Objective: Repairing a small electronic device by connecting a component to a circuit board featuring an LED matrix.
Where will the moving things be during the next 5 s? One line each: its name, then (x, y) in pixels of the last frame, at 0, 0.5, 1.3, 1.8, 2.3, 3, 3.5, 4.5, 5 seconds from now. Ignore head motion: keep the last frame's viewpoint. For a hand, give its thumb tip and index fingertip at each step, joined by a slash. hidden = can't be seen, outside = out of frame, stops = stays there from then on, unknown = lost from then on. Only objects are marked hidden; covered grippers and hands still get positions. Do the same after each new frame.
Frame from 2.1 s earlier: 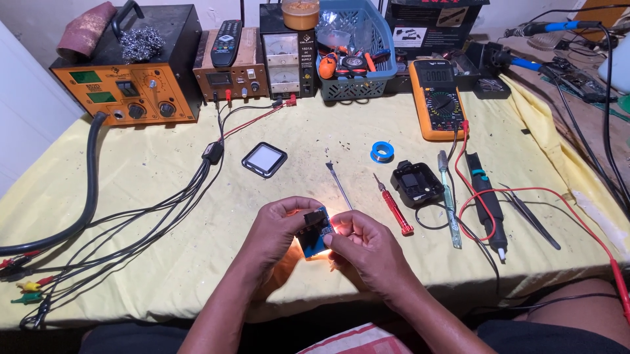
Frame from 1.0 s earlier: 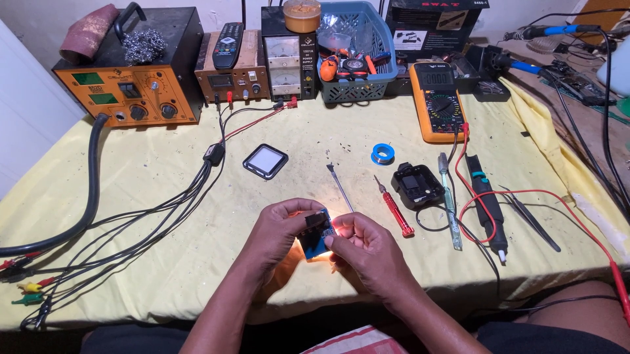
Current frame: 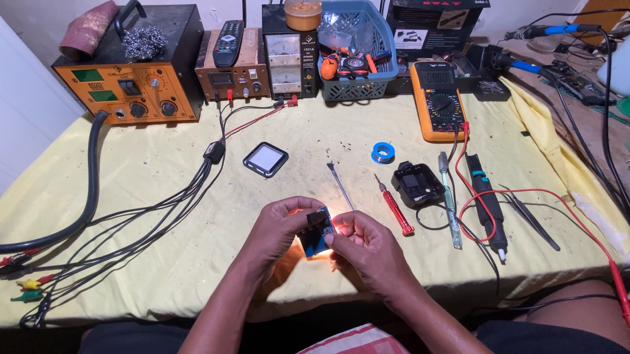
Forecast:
left hand: (322, 211)/(325, 212) (322, 210)/(325, 211) (321, 210)/(324, 211) (320, 213)/(324, 212) (317, 212)/(315, 208) (313, 216)/(313, 216) (307, 212)/(318, 207) (330, 201)/(324, 219) (330, 202)/(323, 220)
right hand: (330, 235)/(329, 227) (329, 233)/(329, 228) (329, 234)/(330, 228) (329, 234)/(329, 227) (329, 231)/(329, 226) (328, 229)/(330, 227) (321, 227)/(330, 231) (325, 233)/(328, 248) (325, 239)/(325, 248)

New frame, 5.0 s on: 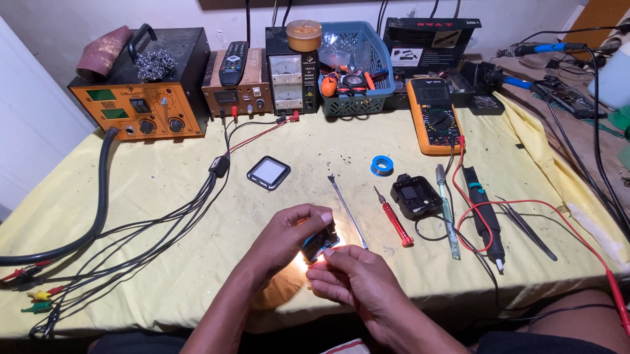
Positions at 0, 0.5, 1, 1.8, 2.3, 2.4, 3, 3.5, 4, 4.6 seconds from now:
small black battery: (323, 227) (316, 218) (318, 228) (313, 226) (313, 227) (313, 230) (310, 233) stops
left hand: (330, 214)/(324, 232) (316, 206)/(327, 214) (319, 214)/(329, 217) (311, 206)/(321, 212) (309, 206)/(320, 211) (313, 209)/(321, 213) (316, 213)/(316, 219) (315, 213)/(316, 220) (319, 216)/(317, 221) (319, 218)/(315, 221)
right hand: (326, 251)/(326, 260) (321, 239)/(324, 250) (326, 243)/(336, 235) (324, 233)/(327, 231) (325, 234)/(325, 232) stops

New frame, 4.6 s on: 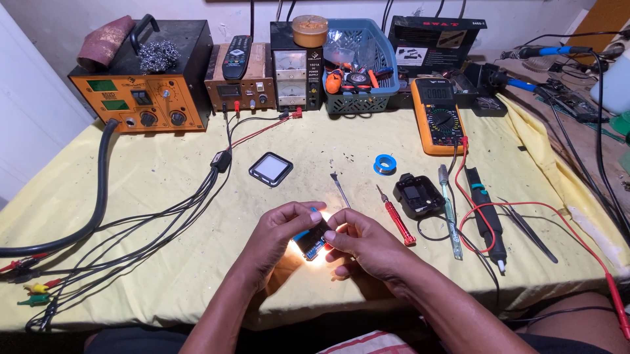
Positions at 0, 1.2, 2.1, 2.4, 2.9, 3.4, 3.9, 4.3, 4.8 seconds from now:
blue LED circuit board: (311, 243) (312, 239) (310, 234) (317, 232) (330, 242) stops
small black battery: (311, 235) (309, 227) (310, 216) (321, 212) (332, 222) stops
left hand: (322, 216)/(318, 219) (315, 208)/(319, 219) (309, 202)/(319, 211) (313, 200)/(321, 211) (318, 216)/(329, 215) (320, 218)/(330, 216) (320, 219)/(331, 222) stops
right hand: (326, 236)/(325, 232) (331, 236)/(327, 227) (331, 229)/(322, 213) (341, 223)/(329, 211) (349, 232)/(343, 219) (349, 237)/(345, 221) (339, 244)/(342, 219) stops

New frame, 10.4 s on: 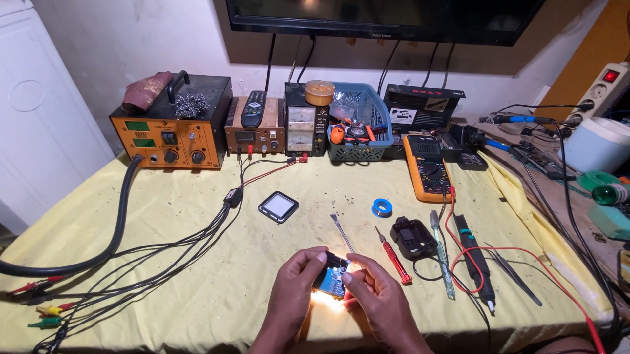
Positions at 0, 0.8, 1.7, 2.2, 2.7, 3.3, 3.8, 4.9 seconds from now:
blue LED circuit board: (332, 279) (331, 280) (323, 274) (323, 272) (335, 263) (341, 255) (328, 265) (325, 270)
small black battery: (334, 260) (334, 260) (321, 253) (322, 252) (324, 248) (316, 241) (309, 248) (309, 251)
left hand: (323, 255)/(332, 256) (323, 256)/(331, 255) (309, 249)/(320, 251) (310, 248)/(314, 255) (314, 249)/(321, 249) (308, 243)/(308, 251) (299, 247)/(303, 250) (300, 248)/(303, 252)
right hand: (346, 274)/(345, 256) (343, 279)/(345, 257) (327, 296)/(339, 252) (321, 293)/(333, 252) (319, 267)/(340, 228) (329, 264)/(332, 232) (328, 278)/(325, 234) (326, 282)/(325, 239)

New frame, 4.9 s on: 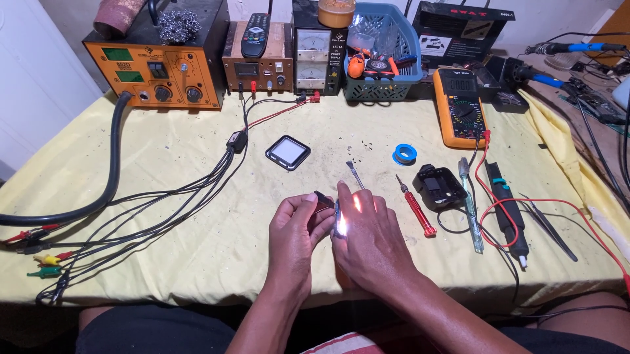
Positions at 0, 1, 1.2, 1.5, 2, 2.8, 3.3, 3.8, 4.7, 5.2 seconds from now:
blue LED circuit board: (340, 219) (340, 220) (342, 220) (351, 217) (359, 216) (358, 220) (363, 220) (363, 221) (365, 232) (366, 230)
small black battery: (323, 199) (322, 198) (321, 200) (325, 201) (335, 201) (349, 204) (357, 203) (355, 203) (362, 211) (363, 212)
left hand: (313, 196)/(316, 200) (310, 196)/(315, 199) (307, 197)/(313, 199) (312, 202)/(318, 196) (326, 206)/(330, 195) (346, 220)/(343, 196) (359, 247)/(356, 197) (364, 246)/(355, 196) (366, 253)/(357, 197) (368, 253)/(358, 197)
right hand: (341, 232)/(339, 186) (338, 232)/(338, 187) (334, 231)/(341, 185) (331, 223)/(345, 183) (330, 220)/(345, 183) (342, 226)/(353, 196) (349, 227)/(359, 192) (348, 234)/(356, 191) (375, 221)/(369, 194) (381, 212)/(366, 191)

